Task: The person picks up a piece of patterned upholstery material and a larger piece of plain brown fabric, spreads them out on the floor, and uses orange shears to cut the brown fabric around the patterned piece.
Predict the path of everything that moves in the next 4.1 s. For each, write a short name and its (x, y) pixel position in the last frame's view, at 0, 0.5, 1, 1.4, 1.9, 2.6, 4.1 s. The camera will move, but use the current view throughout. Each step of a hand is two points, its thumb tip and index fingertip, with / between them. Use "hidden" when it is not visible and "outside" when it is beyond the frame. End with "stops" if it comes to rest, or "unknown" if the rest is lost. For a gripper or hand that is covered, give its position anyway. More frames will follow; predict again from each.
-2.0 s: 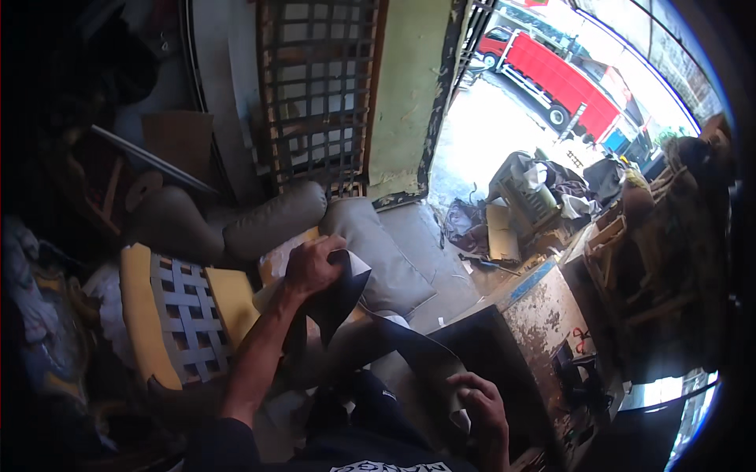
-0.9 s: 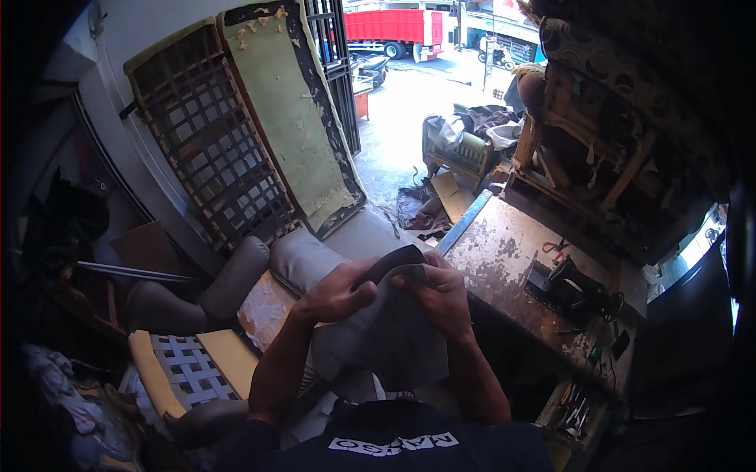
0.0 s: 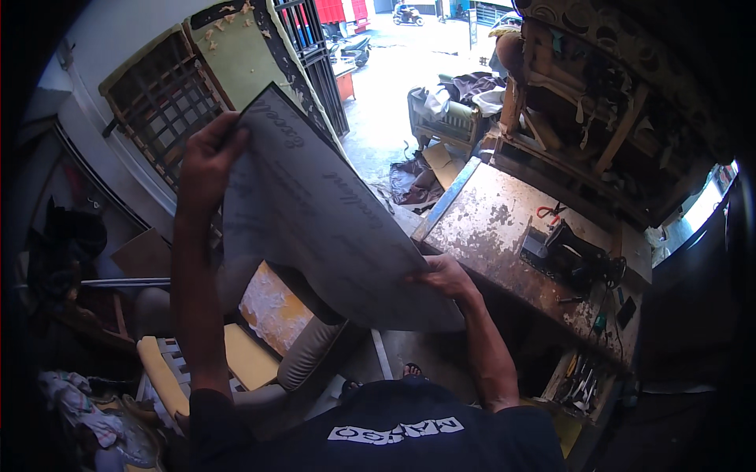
large brown vinyl sheet with printed white backing: (319, 224) (266, 201) (296, 220) (322, 217) (342, 184) (278, 310) (309, 342)
left hand: (249, 129)/(254, 119) (147, 107)/(153, 96) (148, 135)/(155, 123) (165, 132)/(172, 124) (184, 134)/(188, 130) (179, 252)/(178, 245) (303, 305)/(317, 291)
right hand: (411, 279)/(407, 272) (412, 231)/(413, 222) (439, 191)/(439, 175) (463, 181)/(461, 172) (497, 123)/(498, 113) (357, 341)/(359, 334) (320, 334)/(325, 334)

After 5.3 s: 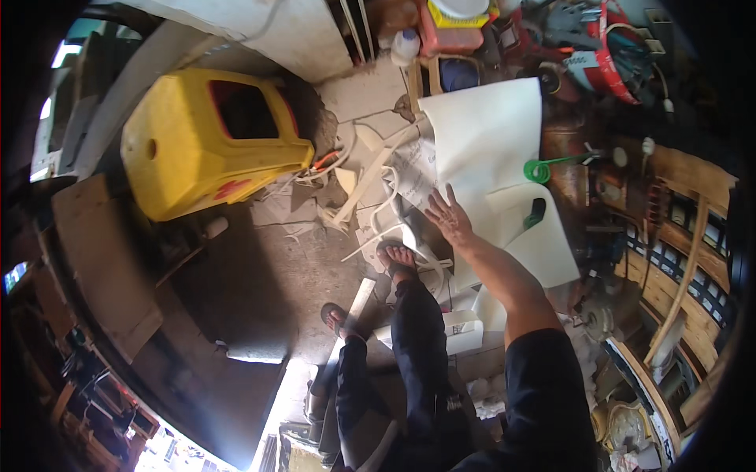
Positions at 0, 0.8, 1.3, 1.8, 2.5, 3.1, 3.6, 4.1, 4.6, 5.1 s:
large brown vinyl sheet with printed white backing: hidden (343, 384) (371, 352) (313, 362) (383, 319) (348, 335) (320, 405) outside (428, 108) (467, 107)
cream foam sheet: (484, 130) (533, 385) (449, 448) outside (584, 335) stops
cream foam sheet with cutout: (520, 242) (449, 356) (544, 440) (472, 273) (472, 273) (573, 395) (547, 362) stops
bunch of cream foam strips: hidden hidden hidden hidden hidden hidden hidden hidden (393, 311) (409, 309)
left hand: (347, 461)/(341, 458) (378, 432)/(359, 391) (278, 454)/(273, 453) (207, 446)/(199, 429) (228, 433)/(220, 438) (219, 407)/(211, 404) unknown
right hand: (444, 221)/(433, 207) (431, 450)/(427, 438) outside (586, 452)/(595, 448) (456, 303)/(485, 302) (548, 388)/(553, 382) (418, 412)/(426, 398) (408, 416)/(408, 411) (373, 323)/(392, 329) (417, 319)/(419, 317)

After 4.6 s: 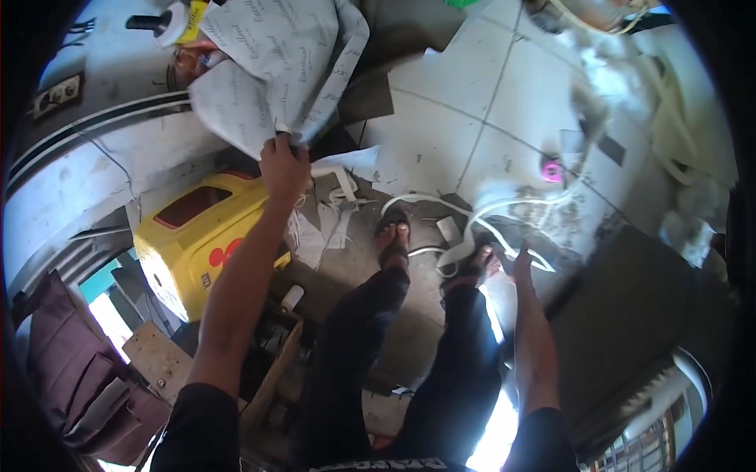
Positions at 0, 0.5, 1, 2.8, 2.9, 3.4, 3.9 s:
large brown vinyl sheet with printed white backing: (295, 65) (305, 41) stops
bunch of cream foam strips: (496, 218) (487, 198) (468, 161) (683, 155) (694, 138) hidden hidden
bunch of long thin white foam strips: (337, 186) (337, 186) (337, 186) (336, 208) (358, 205) (437, 94) (414, 130)
bunch of small upholstery scraps: hidden hidden (333, 245) (333, 245) (333, 245) (333, 245) (308, 248)
left hand: (290, 152)/(274, 145) (334, 211)/(303, 209) (271, 150)/(256, 147) (328, 210)/(335, 207) (356, 203)/(360, 201) (339, 214)/(318, 203) (346, 219)/(327, 209)
right hand: (489, 250)/(517, 236) (503, 200)/(504, 195) (469, 204)/(474, 161) (663, 132)/(667, 119) (679, 137)/(688, 127) (561, 106)/(563, 98) (447, 164)/(438, 149)

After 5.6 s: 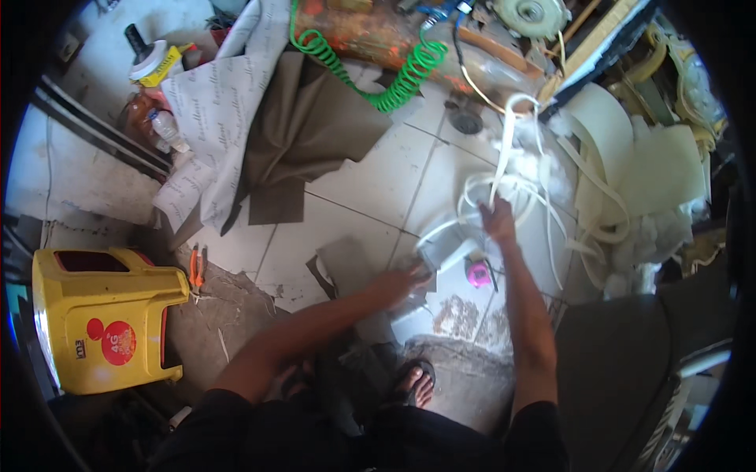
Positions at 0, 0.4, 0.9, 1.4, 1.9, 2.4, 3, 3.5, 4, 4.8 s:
large brown vinyl sheet with printed white backing: (266, 130) (266, 130) (278, 116) (241, 156) (251, 149) (249, 158) (267, 180) (265, 173) (247, 165) (328, 221)
irregular patterned upholstery offcut: (402, 116) (402, 116) (402, 116) (402, 116) (361, 104) (365, 117) (448, 314) (407, 308) (384, 306) (274, 146)
bunch of long thin white foam strips: (502, 189) (506, 182) (519, 204) stops
bunch of small upholstery scraps: (413, 283) (223, 330) hidden hidden hidden hidden hidden hidden hidden hidden
left hand: (400, 297)/(427, 278) (219, 375)/(227, 364) (301, 182)/(305, 176) (200, 260)/(201, 247) (220, 168)/(211, 158) (254, 235)/(251, 228) (369, 299)/(380, 277) (316, 244)/(312, 245) (280, 244)/(266, 231) (334, 335)/(347, 315)
right hand: (473, 205)/(484, 190) (532, 231)/(549, 219) (417, 260)/(423, 240) (354, 166)/(362, 144) (366, 165)/(368, 150) (382, 185)/(381, 183) (470, 351)/(479, 338) (458, 346)/(462, 343) (471, 329)/(470, 321) (519, 291)/(523, 274)

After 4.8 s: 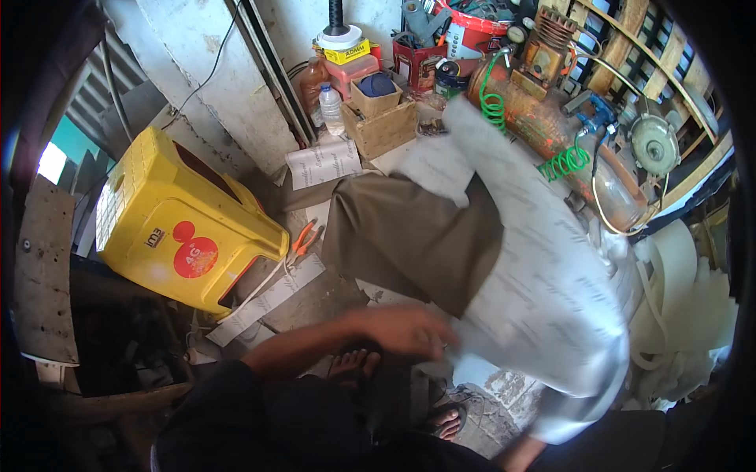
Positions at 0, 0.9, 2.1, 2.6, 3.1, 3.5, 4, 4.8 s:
large brown vinyl sheet with printed white backing: (484, 254) (476, 274) (467, 299) (493, 289) (468, 282) (508, 269) (564, 258) (445, 268)
bunch of long thin white foam strips: (589, 297) (589, 297) (589, 297) (589, 297) (589, 297) (589, 297) (619, 336) (637, 344)
left hand: (431, 346)/(446, 334) (324, 228)/(320, 214) (331, 255)/(318, 254) (321, 108)/(300, 95) (433, 360)/(451, 341) (487, 270)/(479, 252) (429, 200)/(419, 208) (327, 175)/(303, 163)
right hand: (566, 367)/(572, 356) (547, 380)/(551, 373) (512, 430)/(528, 443) (493, 424)/(512, 437) (516, 417)/(521, 428) (518, 322)/(529, 304) (615, 346)/(617, 347) (502, 456)/(505, 454)

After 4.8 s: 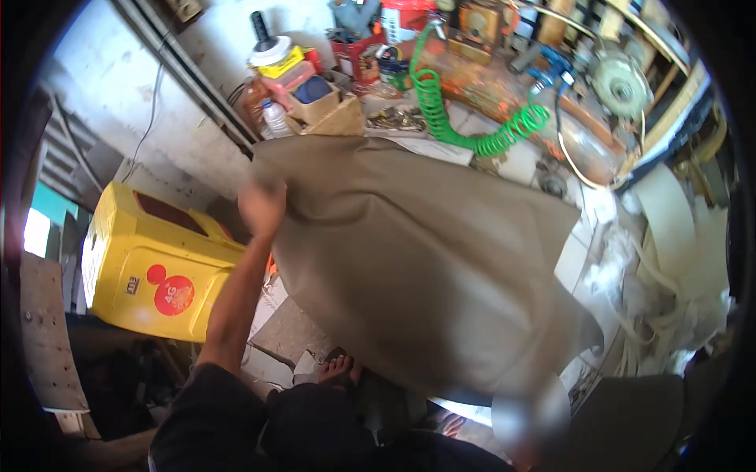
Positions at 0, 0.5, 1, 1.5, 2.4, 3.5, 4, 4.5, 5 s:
large brown vinyl sheet with printed white backing: (425, 260) (437, 267) (480, 297) stops
rectangular patterned upholstery piece: (271, 188) (271, 188) (288, 187) (354, 218) (532, 413) (506, 421) (529, 403) (524, 387) (493, 367)
left hand: (286, 189)/(262, 182) (325, 219)/(318, 219) (296, 226)/(293, 209) (324, 206)/(328, 190) (518, 359)/(513, 341) (515, 390)/(521, 371) (553, 339)/(551, 335) (526, 306)/(525, 299) (391, 284)/(389, 257)
right hand: (518, 440)/(521, 438) (514, 432)/(520, 424) outside outside/(489, 468) (443, 423)/(447, 413) (438, 459)/(436, 452) (458, 464)/(465, 456) (484, 453)/(471, 449) (510, 439)/(512, 443)

